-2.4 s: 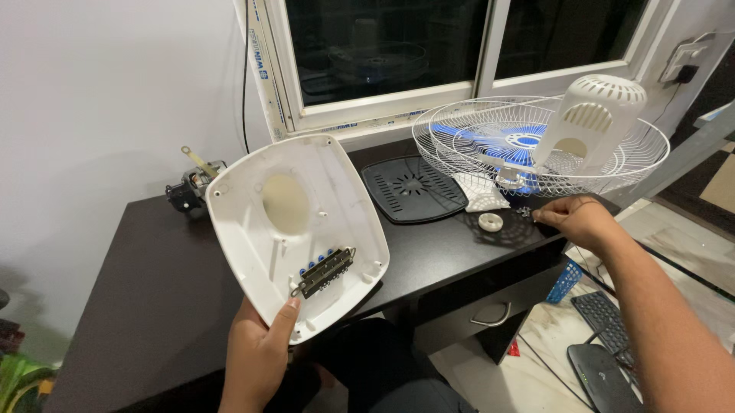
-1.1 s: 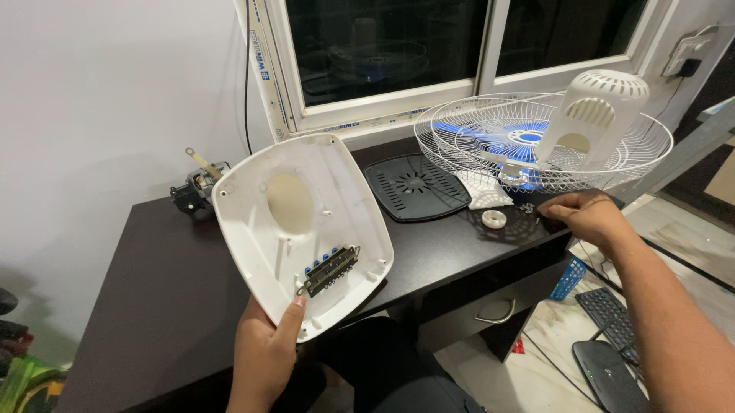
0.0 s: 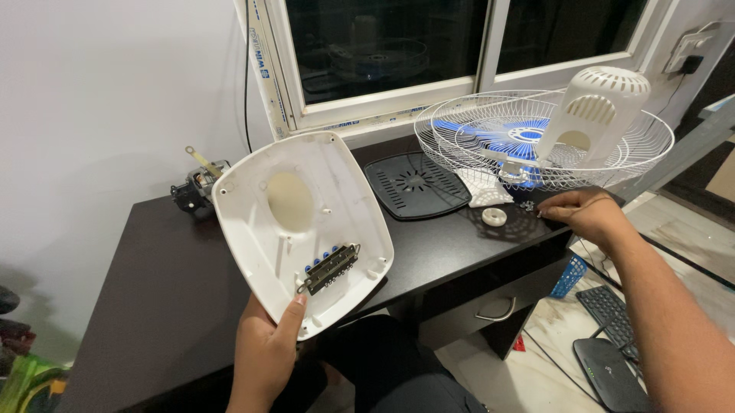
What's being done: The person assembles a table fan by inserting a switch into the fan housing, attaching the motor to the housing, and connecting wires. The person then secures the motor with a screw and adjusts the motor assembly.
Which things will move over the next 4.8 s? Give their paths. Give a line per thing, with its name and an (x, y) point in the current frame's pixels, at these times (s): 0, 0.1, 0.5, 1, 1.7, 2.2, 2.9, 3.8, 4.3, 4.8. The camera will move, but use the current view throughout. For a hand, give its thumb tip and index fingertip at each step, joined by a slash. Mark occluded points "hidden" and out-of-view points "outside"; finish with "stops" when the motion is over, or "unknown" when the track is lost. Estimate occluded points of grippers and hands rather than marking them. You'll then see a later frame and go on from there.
white plastic fan stand housing: (302, 233) (302, 232) (302, 233) (304, 235) (287, 241) (254, 238) (253, 227) (262, 228) stops
switch block with blue buttons: (331, 267) (331, 267) (329, 269) (331, 269) (299, 278) (265, 277) (261, 268) (269, 267) (265, 267) (270, 278)
metal fan motor: (195, 192) (195, 192) (195, 192) (195, 192) (187, 183) (179, 169) (163, 180) stops
left hand: (298, 297)/(289, 284) (297, 295)/(289, 279) (297, 296)/(288, 277) (299, 298)/(292, 285) (252, 290)/(245, 279) (228, 287)/(201, 264) (237, 293)/(230, 265) (237, 283)/(236, 268) (235, 284)/(231, 264) (240, 293)/(236, 273)
right hand: (547, 214)/(543, 208) (551, 214)/(543, 207) (536, 217)/(537, 211) (539, 213)/(543, 210) (474, 245)/(456, 242) (297, 261)/(304, 241) (291, 275)/(286, 248) (296, 272)/(297, 247) (292, 275)/(291, 248) (292, 285)/(293, 261)

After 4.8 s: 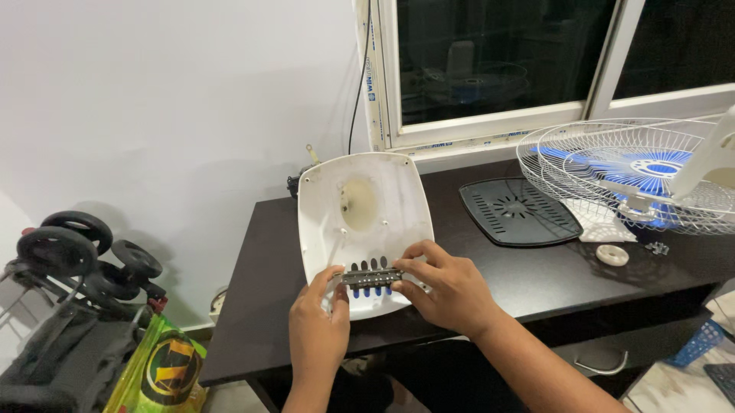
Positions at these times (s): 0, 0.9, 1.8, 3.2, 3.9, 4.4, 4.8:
white plastic fan stand housing: (365, 234) (360, 243) (349, 250) (289, 251) (244, 250) (256, 238) (259, 241)
switch block with blue buttons: (372, 279) (489, 235) (487, 219) (493, 229) stops
metal fan motor: (295, 185) (295, 185) (295, 185) (319, 167) (324, 179) (364, 189) (397, 208)
left hand: (343, 289)/(339, 269) (337, 295)/(336, 274) (318, 299)/(323, 291) (362, 291)/(294, 252) (273, 314)/(260, 277) (257, 306)/(242, 282) (220, 310)/(209, 293)
right hand: (393, 288)/(395, 266) (523, 223)/(519, 229) (506, 217)/(506, 232) (399, 259)/(410, 259) (409, 248)/(420, 243) (424, 240)/(437, 236) (430, 234)/(441, 239)

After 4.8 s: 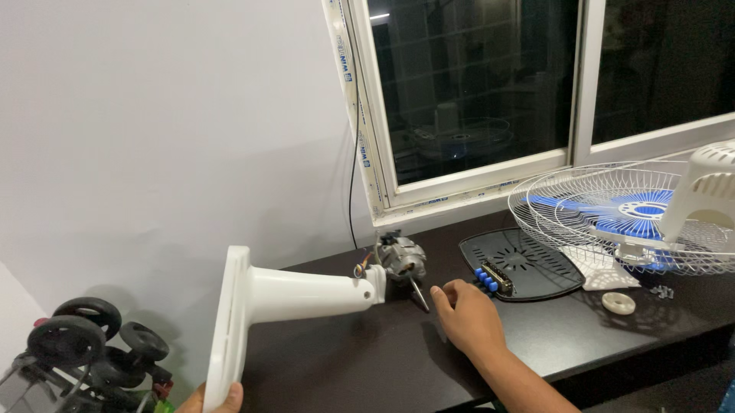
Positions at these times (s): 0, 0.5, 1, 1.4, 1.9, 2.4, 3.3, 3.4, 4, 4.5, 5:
white plastic fan stand housing: (270, 303) (282, 290) (279, 290) (285, 283) (280, 290) (282, 287) (277, 300) (277, 300) (285, 299) stops
metal fan motor: (402, 259) (435, 268) (433, 270) (434, 268) (430, 268) (432, 267) (428, 270) (429, 271) (431, 268) stops
left hand: (233, 380)/(222, 361) (238, 358)/(183, 360) (346, 301)/(351, 298) (350, 289)/(351, 281) (351, 291)/(353, 284) (361, 305)/(354, 290) (353, 300)/(351, 282) (348, 292)/(349, 286) (358, 302)/(356, 297) (365, 309)/(358, 280) (365, 309)/(357, 278)
right hand: (434, 289)/(446, 292) (440, 300)/(447, 301) (437, 302)/(445, 301) (440, 303)/(446, 303) (436, 302)/(444, 302) (437, 301)/(445, 301) (439, 294)/(443, 294) (436, 296)/(443, 296) (468, 288)/(449, 286) (456, 280)/(449, 267) (421, 303)/(414, 314)

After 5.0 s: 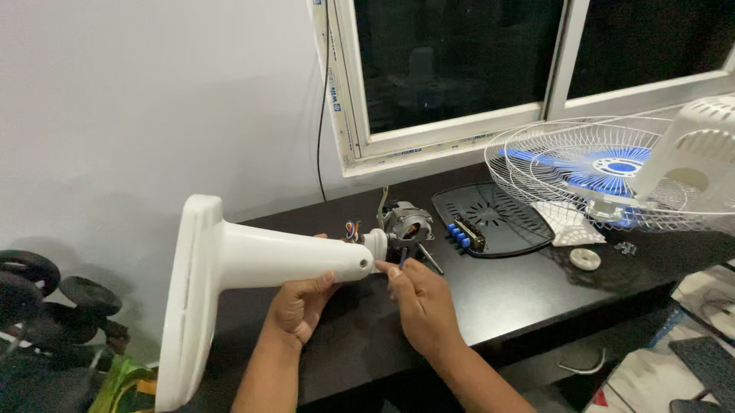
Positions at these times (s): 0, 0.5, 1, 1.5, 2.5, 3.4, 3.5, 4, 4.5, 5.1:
small blue screwdriver: (402, 257) (398, 271) (394, 267) (385, 270) (380, 274) hidden hidden hidden hidden hidden
left hand: (333, 273)/(325, 240) (332, 275)/(324, 241) (335, 276)/(328, 242) (334, 278)/(328, 240) (337, 282)/(328, 241) (341, 285)/(333, 242) (340, 284)/(333, 244) (338, 280)/(332, 245) (337, 276)/(333, 245) (343, 280)/(337, 248)
right hand: (393, 266)/(385, 278) (380, 272)/(373, 270) (382, 268)/(377, 266) (382, 271)/(375, 265) (378, 278)/(381, 279) (375, 283)/(380, 287) (376, 284)/(381, 287) (378, 291)/(383, 283) (386, 287)/(388, 276) (382, 276)/(371, 291)

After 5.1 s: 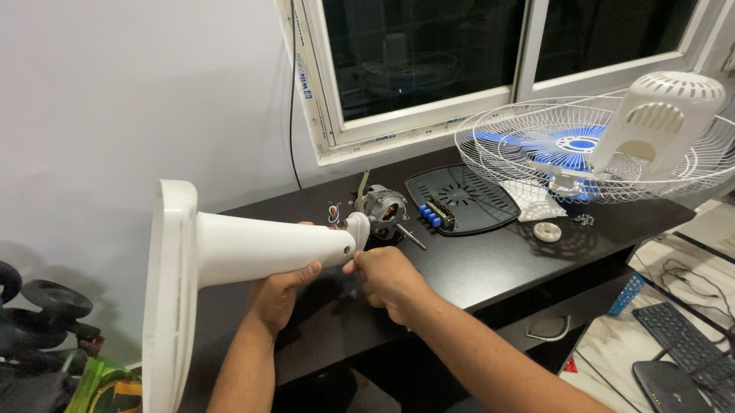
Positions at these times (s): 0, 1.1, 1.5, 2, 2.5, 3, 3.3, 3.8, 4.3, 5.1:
right hand: (359, 257)/(349, 272) (350, 256)/(353, 257) (348, 256)/(352, 259) (354, 255)/(345, 270) (355, 252)/(354, 266) (350, 258)/(359, 267) (355, 273)/(359, 270) (349, 247)/(355, 256) (370, 244)/(356, 252) (367, 242)/(362, 243)

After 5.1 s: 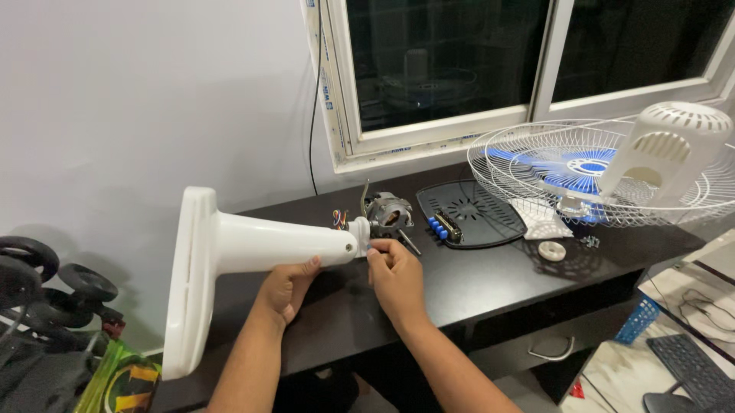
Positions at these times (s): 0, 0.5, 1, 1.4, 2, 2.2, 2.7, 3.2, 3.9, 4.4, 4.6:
small blue screwdriver: (374, 247) (371, 256) (368, 256) (374, 250) (362, 260) (362, 260) (359, 258) hidden hidden (361, 257) (358, 255)
right hand: (370, 249)/(367, 250) (367, 253)/(370, 257) (364, 256)/(366, 260) (387, 252)/(387, 258) (362, 260)/(361, 263) (362, 260)/(361, 260) (359, 263)/(361, 260) (362, 259)/(365, 269) (368, 266)/(374, 267) (365, 259)/(365, 267) (364, 257)/(364, 268)

